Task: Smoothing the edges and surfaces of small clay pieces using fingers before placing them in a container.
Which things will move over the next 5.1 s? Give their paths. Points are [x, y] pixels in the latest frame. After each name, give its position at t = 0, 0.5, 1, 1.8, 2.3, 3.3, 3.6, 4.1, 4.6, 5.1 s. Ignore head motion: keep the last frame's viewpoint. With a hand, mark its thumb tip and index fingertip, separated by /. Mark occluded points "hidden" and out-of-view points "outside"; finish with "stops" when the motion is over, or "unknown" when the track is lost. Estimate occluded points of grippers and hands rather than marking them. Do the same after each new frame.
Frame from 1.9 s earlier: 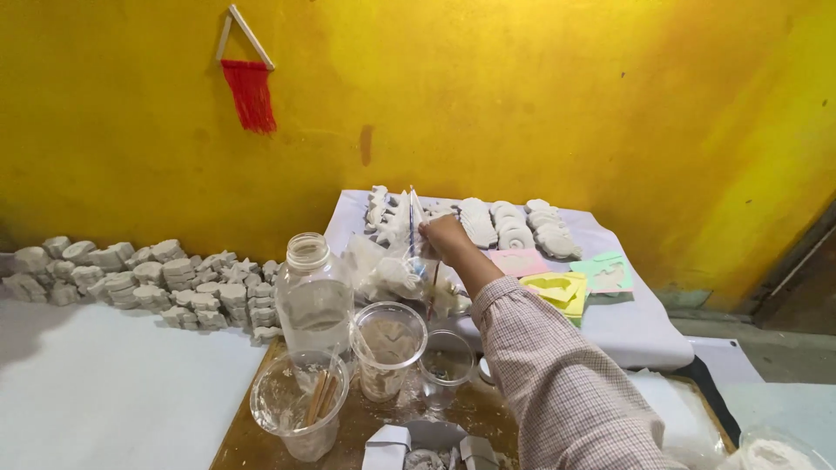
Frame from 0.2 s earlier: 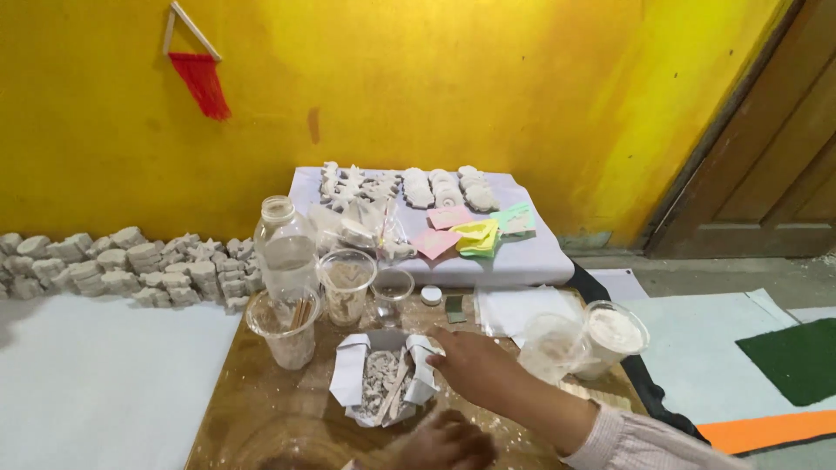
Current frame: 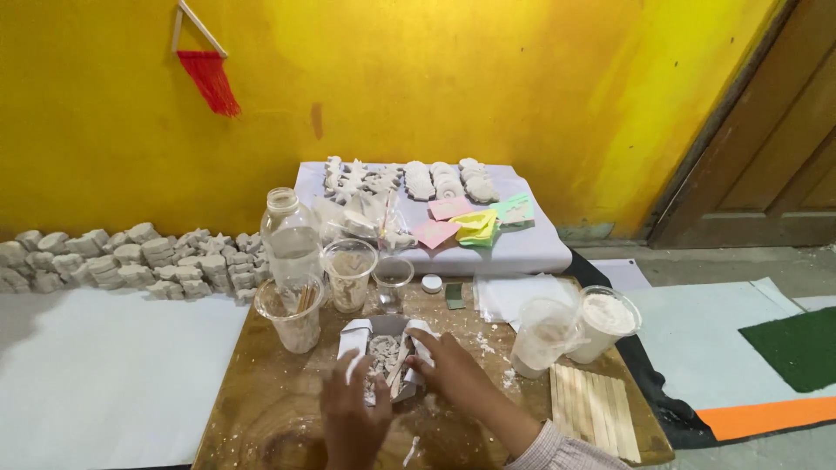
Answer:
folded white paper box of plaster scraps: [387, 360] [415, 354] [433, 361] [436, 359] [436, 357] [418, 342] [403, 342] stops
clear plastic cup coated with dried plaster: [349, 273] [349, 273] [341, 265] [342, 267] [347, 290] [362, 324] [368, 326] [394, 332] [391, 313] [371, 317]
left hand: [377, 378]/[369, 357] [391, 372]/[387, 350] [362, 305]/[322, 288] [364, 292]/[315, 273] [368, 320]/[325, 302] [375, 320]/[341, 302] [339, 313]/[349, 295] [395, 328]/[376, 303] [366, 326]/[360, 283] [330, 308]/[346, 310]
right hand: [410, 366]/[407, 331] [436, 346]/[442, 365] [435, 393]/[447, 356] [425, 409]/[430, 384] [430, 401]/[435, 388] [411, 381]/[411, 375] [426, 377]/[423, 375] [398, 323]/[391, 318] [433, 306]/[434, 303] [468, 295]/[463, 300]

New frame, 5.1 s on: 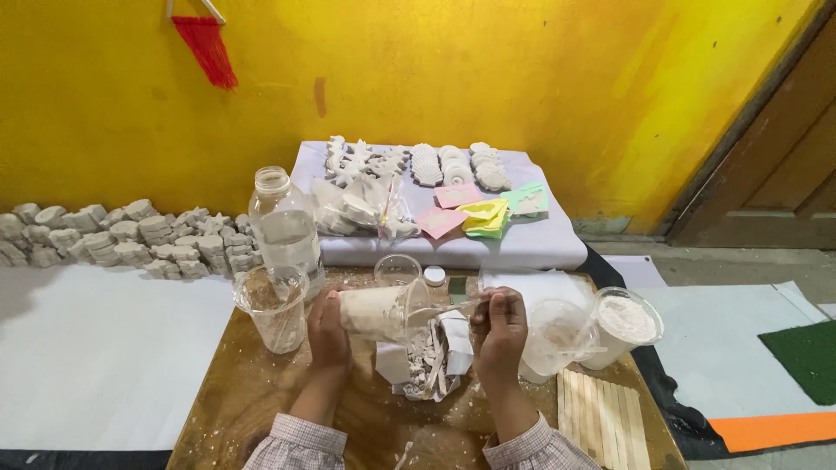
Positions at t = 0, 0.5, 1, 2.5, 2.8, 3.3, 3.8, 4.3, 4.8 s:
clear plastic cup coated with dried plaster: [383, 315] [380, 316] [399, 323] [417, 322] [422, 330] [428, 329] [437, 351] [436, 333] [432, 327]
plaster-coated plastic spoon: [444, 308] [453, 325] [459, 330] hidden hidden hidden hidden hidden hidden
left hand: [336, 300]/[354, 302] [333, 300]/[348, 296] [360, 305]/[363, 294] [429, 327]/[385, 259] [441, 317]/[415, 275] [460, 361]/[437, 289] [431, 358]/[432, 270] [459, 352]/[432, 291] [455, 333]/[426, 288]
right hand: [496, 295]/[490, 300] [496, 329]/[498, 322] [490, 333]/[490, 322] [481, 318]/[477, 308] [483, 310]/[480, 299] [486, 307]/[483, 295] [482, 302]/[480, 289] [486, 299]/[487, 285] [481, 304]/[482, 290]

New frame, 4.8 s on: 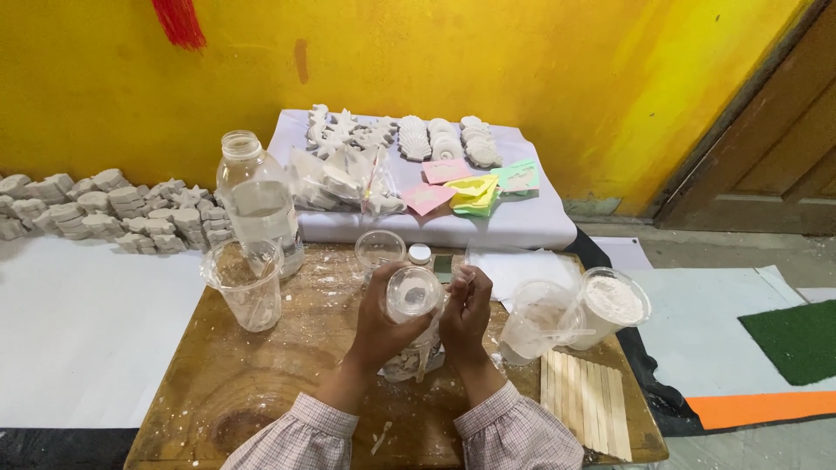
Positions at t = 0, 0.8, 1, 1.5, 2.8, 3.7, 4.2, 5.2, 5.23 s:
clear plastic cup coated with dried plaster: [413, 305] [416, 302] [416, 301] [415, 300] [379, 279] [344, 312] [367, 326] [333, 266] [332, 266]
plaster-coated plastic spoon: hidden hidden hidden hidden [444, 305] [430, 306] [433, 308] [425, 304] [425, 305]
left hand: [437, 311]/[407, 264] [443, 310]/[419, 279] [445, 311]/[424, 286] [442, 308]/[425, 281] [394, 281]/[343, 248] [297, 310]/[333, 310] [328, 359]/[324, 308] [350, 324]/[304, 294] [350, 326]/[312, 300]
right hand: [465, 282]/[467, 267] [448, 287]/[449, 267] [446, 286]/[451, 268] [439, 289]/[447, 274] [475, 279]/[476, 264] [457, 287]/[462, 270] [453, 287]/[455, 272] stops

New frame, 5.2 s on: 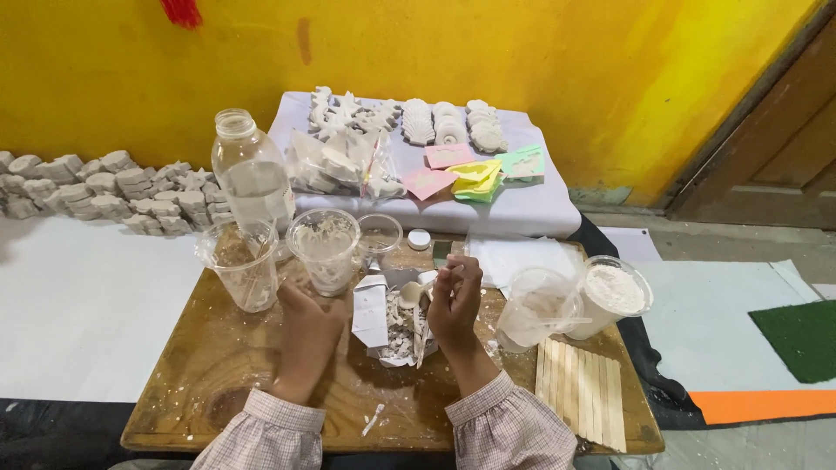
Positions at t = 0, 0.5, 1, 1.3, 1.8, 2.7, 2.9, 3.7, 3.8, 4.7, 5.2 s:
plaster-coated plastic spoon: [418, 290] [416, 283] [426, 279] [397, 272] [396, 270] [395, 288] [396, 281] [409, 271] [405, 259] [390, 267] [399, 282]
wooden craft stick: hidden hidden hidden hidden [425, 331] [430, 299] [428, 268] [431, 284] [428, 273] [421, 277] [419, 277]
left hand: [342, 310]/[305, 283] [378, 316]/[368, 319] [414, 285]/[409, 289] [399, 278]/[392, 283] [404, 283]/[397, 283] [405, 289]/[404, 286] [387, 301]/[401, 257] [389, 295]/[404, 280] [389, 289]/[399, 282] [385, 287]/[400, 277] [389, 299]/[405, 302]
right hand: [448, 272]/[449, 260] [452, 273]/[452, 263] [458, 270]/[457, 252] [422, 304]/[431, 288] [435, 365]/[430, 366] [420, 318]/[436, 311] [415, 280]/[417, 279] [454, 286]/[445, 265] [454, 284]/[438, 271] [425, 293]/[433, 277] [425, 294]/[432, 287]

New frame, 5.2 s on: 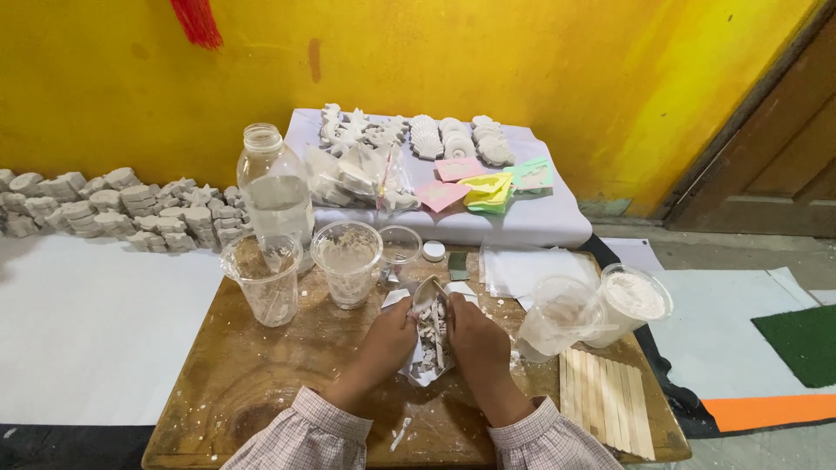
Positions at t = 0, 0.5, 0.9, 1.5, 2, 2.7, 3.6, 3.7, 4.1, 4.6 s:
plaster-coated plastic spoon: [422, 298] [423, 297] [424, 300] [434, 316] [427, 308] [428, 311] [432, 317] [432, 315] stops
wooden craft stick: [440, 292] [431, 303] [434, 306] [438, 294] [432, 329] [434, 317] [434, 322] [434, 321] [435, 317] [439, 312]
left hand: [413, 315]/[428, 317] [415, 315]/[428, 316] [413, 322]/[426, 325] [428, 339]/[444, 350] [417, 334]/[435, 339] [418, 332]/[434, 341] [421, 337]/[430, 352] [420, 333]/[426, 349] [418, 334]/[430, 343] [415, 338]/[427, 320]
right hand: [447, 309]/[454, 302] [434, 320]/[446, 307] [439, 326]/[439, 314] [445, 313]/[453, 301] [453, 353]/[443, 332] [438, 339]/[440, 324] [433, 345]/[438, 328] [435, 349]/[438, 327] [441, 346]/[442, 328] [450, 349]/[445, 325]

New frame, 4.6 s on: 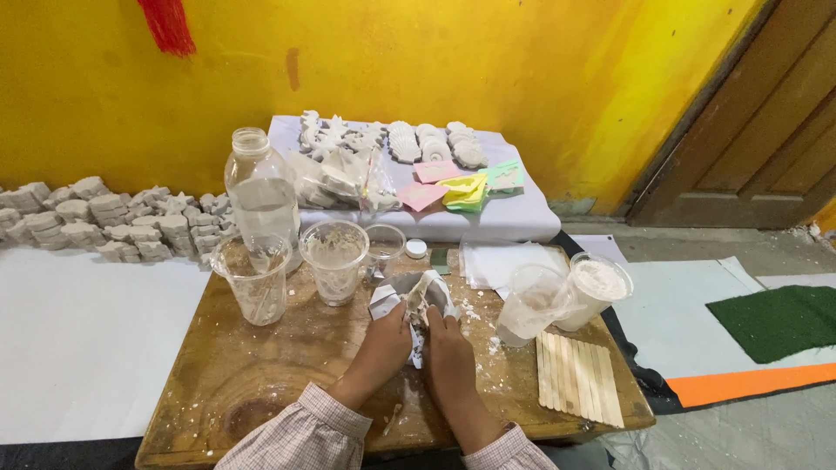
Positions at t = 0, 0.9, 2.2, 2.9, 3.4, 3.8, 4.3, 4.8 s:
left hand: [404, 324]/[414, 308] [400, 317]/[414, 307] [404, 312]/[404, 290] [407, 321]/[418, 333] [408, 324]/[411, 336] [407, 322]/[420, 327] [412, 325]/[404, 291] [407, 322]/[420, 310]
right hand: [436, 335]/[431, 313] [427, 341]/[421, 318] [413, 341]/[422, 316] [436, 324]/[440, 308] [417, 333]/[423, 320] [424, 334]/[425, 324] [433, 331]/[437, 321] [423, 330]/[426, 316]

